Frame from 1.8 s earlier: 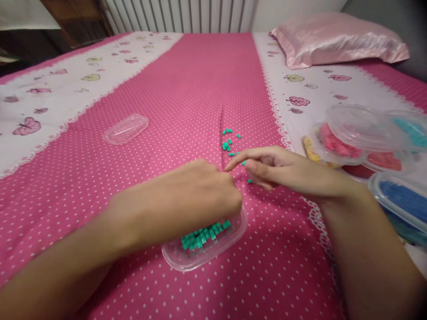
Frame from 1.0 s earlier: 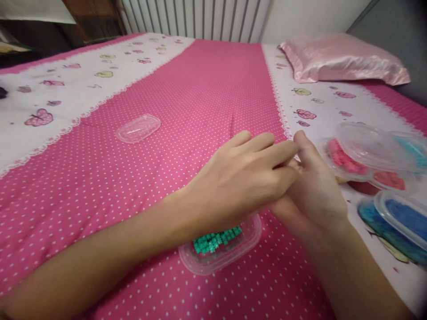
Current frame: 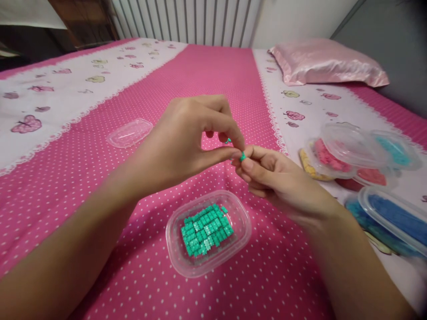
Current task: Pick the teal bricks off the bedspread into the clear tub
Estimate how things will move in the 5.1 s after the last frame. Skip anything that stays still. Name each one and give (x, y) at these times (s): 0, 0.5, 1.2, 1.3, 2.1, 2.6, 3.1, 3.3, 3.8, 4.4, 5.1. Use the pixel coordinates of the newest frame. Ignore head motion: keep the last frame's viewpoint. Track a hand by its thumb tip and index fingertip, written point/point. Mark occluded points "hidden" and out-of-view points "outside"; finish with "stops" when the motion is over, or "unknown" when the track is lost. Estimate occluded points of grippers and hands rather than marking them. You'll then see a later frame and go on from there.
handful of teal bricks: hidden hidden (314, 167) (322, 162) (316, 164) (312, 165) (313, 165) (312, 166) (272, 176) (255, 177) (254, 175)
small teal brick: (243, 157) (237, 171) hidden hidden hidden hidden hidden hidden hidden hidden hidden
left hand: (241, 153)/(242, 152) (239, 169)/(236, 170) (224, 199)/(219, 216) (223, 200)/(219, 217) (226, 208)/(222, 222) (225, 210)/(223, 220) (223, 204)/(219, 218) (224, 203)/(219, 216) (269, 176)/(264, 175) (260, 171)/(247, 172) (250, 170)/(247, 174)
right hand: (238, 160)/(240, 167) (231, 176)/(244, 181) (276, 168)/(272, 170) (278, 163)/(275, 164) (273, 163)/(269, 165) (270, 165)/(266, 166) (269, 165)/(266, 168) (270, 165)/(267, 168) (308, 114)/(247, 158) (299, 122)/(221, 149) (282, 133)/(225, 145)

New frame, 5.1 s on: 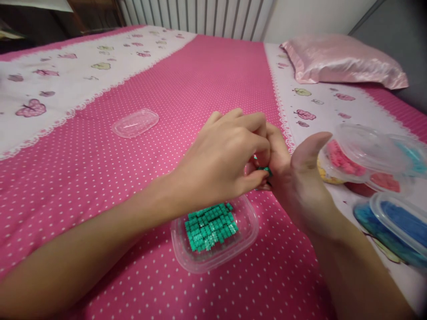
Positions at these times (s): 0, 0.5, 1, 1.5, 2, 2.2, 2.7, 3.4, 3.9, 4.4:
clear plastic tub with teal bricks: (214, 229) (214, 229) (214, 229) (214, 229) (212, 229) (212, 229) (214, 228) (218, 225) (220, 222) (221, 221)
handful of teal bricks: (267, 171) (282, 169) (284, 169) hidden hidden hidden hidden hidden hidden hidden
left hand: (262, 166)/(258, 170) (247, 161)/(242, 161) (254, 159)/(244, 161) (245, 194)/(225, 204) (250, 202)/(232, 205) (246, 202)/(232, 205) (245, 197)/(231, 204) (243, 198)/(232, 205) (240, 192)/(221, 199) (237, 197)/(222, 202)
right hand: (306, 126)/(236, 139) (246, 167)/(247, 174) (249, 163)/(255, 176) (273, 147)/(273, 155) (262, 153)/(260, 162) (262, 154)/(259, 163) (261, 156)/(261, 168) (261, 157)/(263, 169) (259, 157)/(259, 170) (258, 158)/(259, 170)

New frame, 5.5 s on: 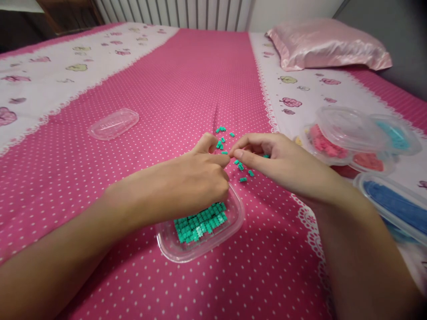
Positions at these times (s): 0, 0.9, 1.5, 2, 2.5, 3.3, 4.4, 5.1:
left hand: (220, 189)/(200, 199) (221, 182)/(208, 192) (220, 185)/(211, 194) (221, 185)/(211, 194) (224, 184)/(212, 192) (222, 190)/(222, 199) (190, 184)/(185, 197) (195, 181)/(189, 195)
right hand: (230, 151)/(231, 164) (231, 152)/(233, 164) (226, 162)/(225, 170) (226, 163)/(225, 172) (227, 164)/(224, 173) (226, 164)/(225, 172) (224, 165)/(223, 173) (221, 163)/(225, 172)

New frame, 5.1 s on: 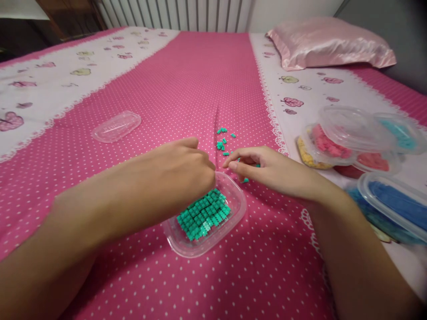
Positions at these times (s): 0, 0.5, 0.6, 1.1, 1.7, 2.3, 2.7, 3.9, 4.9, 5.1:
clear plastic tub with teal bricks: (205, 214) (205, 214) (205, 214) (205, 214) (205, 214) (205, 214) (205, 214) (214, 214) stops
left hand: (197, 183)/(191, 196) (248, 162)/(236, 163) (244, 166)/(238, 166) (237, 155)/(229, 165) (242, 159)/(236, 170) (232, 149)/(223, 153) (236, 143)/(228, 158) (234, 185)/(222, 198) (227, 188)/(217, 205) (230, 187)/(216, 203)

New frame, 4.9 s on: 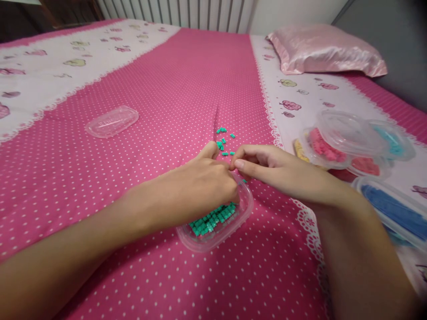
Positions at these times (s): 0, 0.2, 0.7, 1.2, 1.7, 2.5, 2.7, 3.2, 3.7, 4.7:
left hand: (226, 188)/(215, 205) (229, 187)/(214, 203) (230, 191)/(215, 204) (230, 188)/(216, 203) (224, 182)/(210, 195) (249, 150)/(240, 163) (247, 144)/(246, 147) (236, 157)/(234, 159) (226, 155)/(218, 159) (187, 182)/(173, 163)
right hand: (230, 162)/(233, 174) (231, 165)/(234, 175) (231, 166)/(235, 175) (230, 169)/(233, 176) (235, 162)/(233, 167) (265, 155)/(248, 110) (237, 154)/(229, 140) (228, 159)/(228, 153) (220, 160)/(229, 159) (199, 205)/(203, 215)

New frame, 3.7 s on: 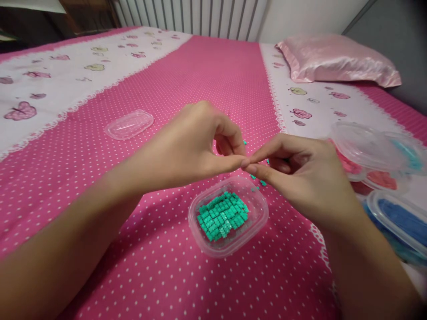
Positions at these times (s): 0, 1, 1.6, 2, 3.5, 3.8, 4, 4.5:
left hand: (247, 162)/(238, 166) (204, 187)/(189, 166) (206, 206)/(193, 204) (206, 202)/(194, 193) (202, 203)/(193, 205) stops
right hand: (241, 167)/(248, 166) (215, 209)/(218, 219) (213, 210)/(219, 218) (221, 200)/(217, 207) (229, 202)/(223, 219) (231, 204)/(223, 214) (227, 208)/(220, 214) (228, 206)/(221, 210)

